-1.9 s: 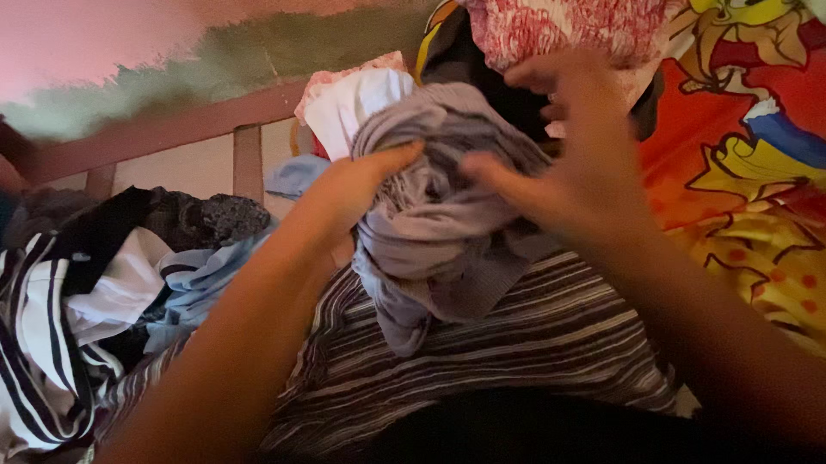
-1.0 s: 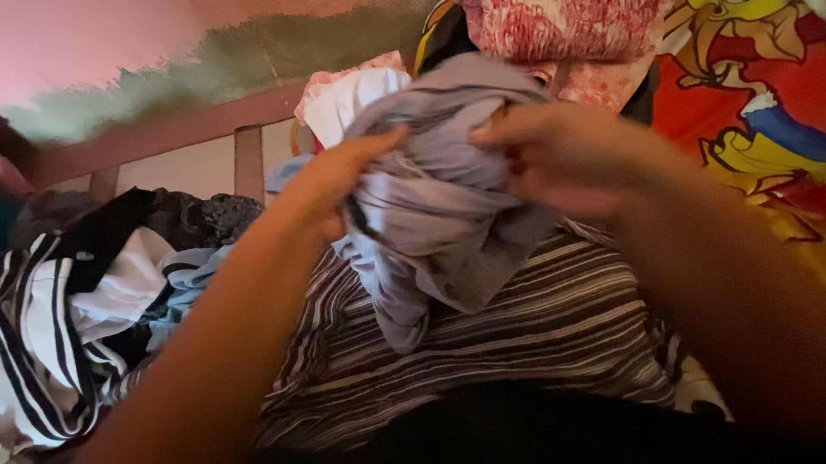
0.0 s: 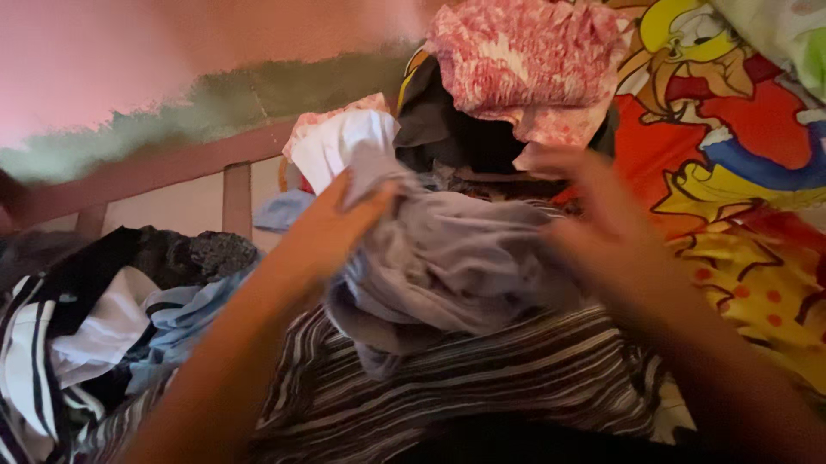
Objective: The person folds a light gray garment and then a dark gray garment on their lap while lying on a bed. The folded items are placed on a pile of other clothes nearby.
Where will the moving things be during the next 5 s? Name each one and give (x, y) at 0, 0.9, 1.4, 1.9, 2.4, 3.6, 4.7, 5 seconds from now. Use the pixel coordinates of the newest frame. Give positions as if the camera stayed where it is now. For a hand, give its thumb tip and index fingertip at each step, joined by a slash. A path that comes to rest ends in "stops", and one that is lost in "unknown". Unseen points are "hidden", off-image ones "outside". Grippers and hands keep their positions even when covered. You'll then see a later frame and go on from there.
light gray pants: (445, 264) (452, 192) (386, 173) (439, 193) (394, 188) (430, 206) (441, 203) (429, 202)
left hand: (389, 186)/(350, 167) (287, 104)/(337, 94) (334, 71)/(376, 103) (365, 133)/(381, 145) (141, 86)/(283, 101) (371, 227)/(382, 207) (297, 105)/(357, 112) (381, 86)/(415, 89)
right hand: (535, 235)/(537, 170) (594, 170)/(575, 161) (507, 163)/(500, 166) (523, 92)/(521, 71) (603, 119)/(584, 136) (469, 145)/(473, 147) (533, 185)/(523, 199) (441, 165)/(439, 137)

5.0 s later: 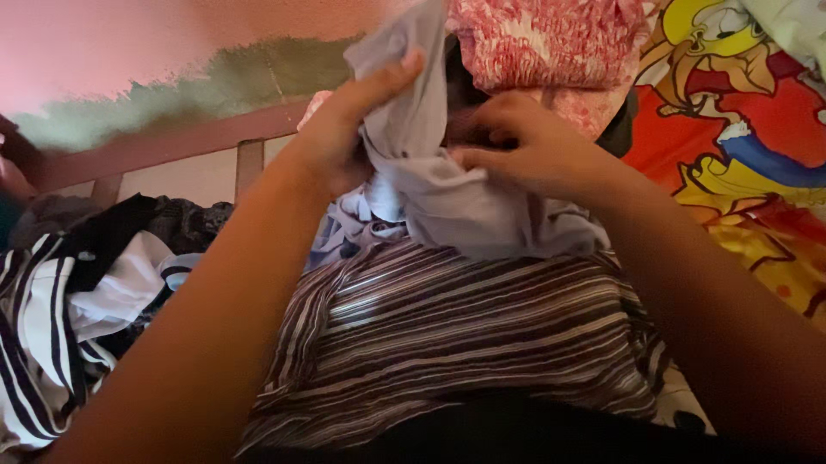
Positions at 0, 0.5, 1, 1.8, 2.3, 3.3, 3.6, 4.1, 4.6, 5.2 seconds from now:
light gray pants: (445, 187) (456, 174) (470, 175) (473, 163) (451, 164) (441, 157) (440, 146) (436, 160) (434, 166) (452, 175)
left hand: (404, 63)/(438, 69) (331, 79)/(335, 71) (420, 152)/(398, 132) (395, 71)/(416, 78) (386, 92)/(396, 95) (369, 69)/(392, 75) (387, 36)/(422, 48) (422, 94)/(414, 90) (366, 74)/(398, 97) (391, 109)/(411, 116)
right hand: (460, 149)/(458, 121) (505, 86)/(503, 96) (513, 80)/(491, 80) (506, 133)/(531, 59) (510, 126)/(534, 66) (482, 101)/(491, 94) (482, 94)/(497, 69) (463, 124)/(465, 99) (480, 106)/(472, 115) (494, 110)/(467, 113)

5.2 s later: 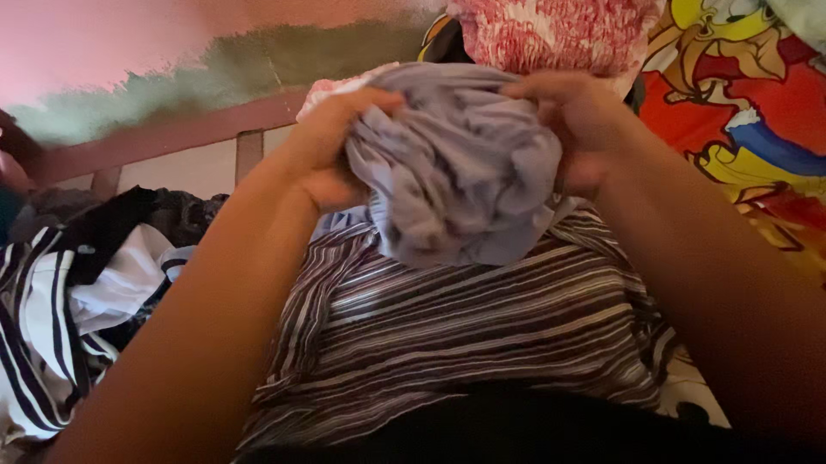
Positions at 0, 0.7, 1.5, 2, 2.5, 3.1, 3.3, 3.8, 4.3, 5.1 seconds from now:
light gray pants: (458, 168) (453, 161) (446, 160) (440, 156) (434, 155) (491, 173) (475, 166) (459, 145) (481, 179) (461, 156)
left hand: (396, 98)/(416, 106) (400, 119)/(395, 136) (366, 82)/(407, 97) (392, 81)/(411, 97) (375, 70)/(410, 97) (356, 190)/(331, 200) (422, 86)/(412, 136) (381, 97)/(373, 91) (498, 161)/(456, 128) (399, 75)/(400, 55)
right hand: (502, 100)/(474, 103) (510, 97)/(489, 105) (548, 108)/(555, 64) (500, 106)/(503, 59) (512, 92)/(505, 88) (619, 68)/(588, 64) (561, 79)/(540, 74) (621, 74)/(602, 87) (572, 58)/(554, 71) (540, 75)/(527, 98)

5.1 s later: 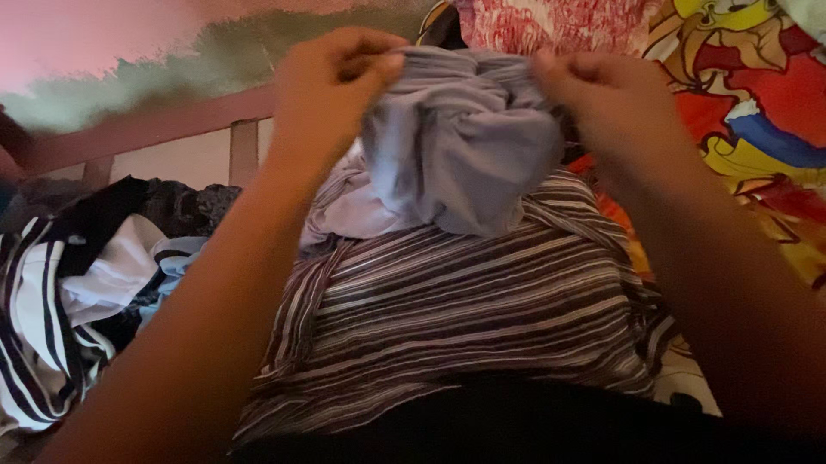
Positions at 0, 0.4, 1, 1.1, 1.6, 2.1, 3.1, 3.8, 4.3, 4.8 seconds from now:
light gray pants: (458, 148) (474, 160) (469, 147) (462, 160) (471, 181) (458, 195) (486, 180) (477, 217) (500, 191) (511, 175)
left hand: (395, 65)/(396, 45) (391, 54)/(360, 33) (318, 22)/(316, 6) (346, 32)/(344, 20) (431, 162)/(418, 118) (370, 167)/(368, 150) (340, 170)/(351, 195) (412, 163)/(409, 160) (404, 191)/(410, 180) (441, 168)/(426, 159)
right hand: (538, 65)/(525, 89) (586, 39)/(547, 57) (588, 82)/(595, 67) (554, 102)/(564, 76) (529, 107)/(523, 103) (563, 128)/(558, 91) (548, 181)/(520, 154) (446, 175)/(429, 140) (544, 142)/(528, 124) (530, 106)/(539, 123)

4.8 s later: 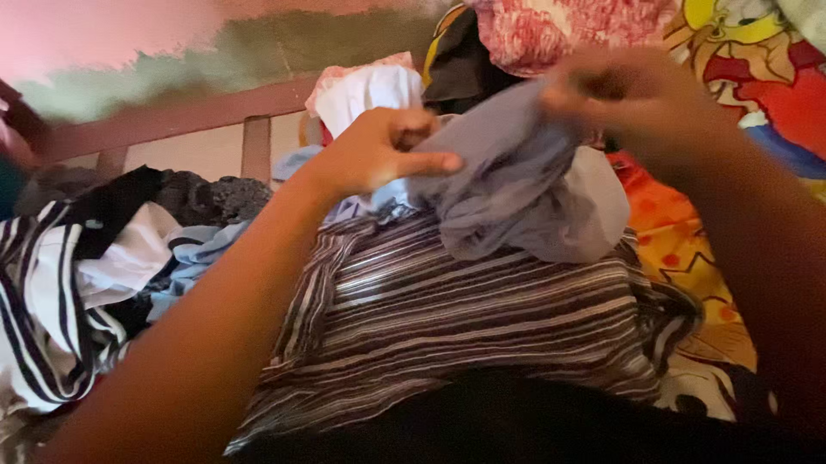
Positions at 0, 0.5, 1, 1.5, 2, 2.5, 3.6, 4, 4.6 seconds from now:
light gray pants: (523, 180) (500, 148) (494, 143) (505, 152) (487, 141) (492, 171) (490, 154) (491, 155) (482, 194)
left hand: (454, 171)/(438, 161) (352, 78)/(349, 100) (336, 50)/(340, 69) (468, 74)/(473, 65) (357, 10)/(358, 1) (347, 143)/(328, 145) (321, 100)/(274, 72) (359, 74)/(370, 95) (476, 140)/(432, 73)
right hand: (546, 113)/(554, 130) (656, 63)/(641, 61) (633, 52)/(619, 55) (553, 41)/(537, 51) (568, 78)/(585, 76) (605, 108)/(650, 95) (660, 81)/(667, 61) (598, 71)/(595, 71) (497, 68)/(462, 86)

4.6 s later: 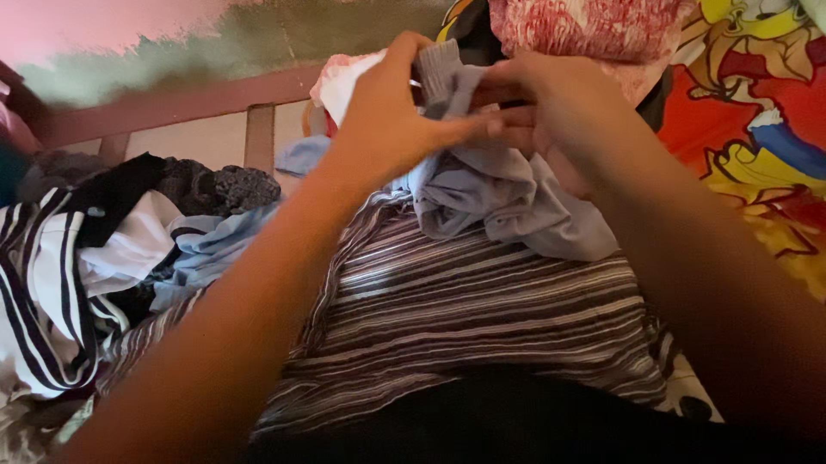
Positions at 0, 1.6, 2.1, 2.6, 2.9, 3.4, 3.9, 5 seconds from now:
light gray pants: (490, 187) (512, 141) (365, 85) (346, 173) (374, 172) (478, 171) (416, 112) (512, 154)
left hand: (487, 131)/(443, 61) (421, 147)/(398, 98) (250, 55)/outside (475, 161)/(467, 109) (472, 175)/(507, 139) (328, 137)/(309, 136) (319, 118)/(286, 105) (400, 212)/(406, 159)
right hand: (511, 56)/(473, 75) (583, 62)/(594, 15) (536, 62)/(548, 37) (518, 152)/(520, 107) (532, 92)/(477, 140) (564, 150)/(560, 153) (562, 117)/(536, 123) (659, 79)/(638, 105)

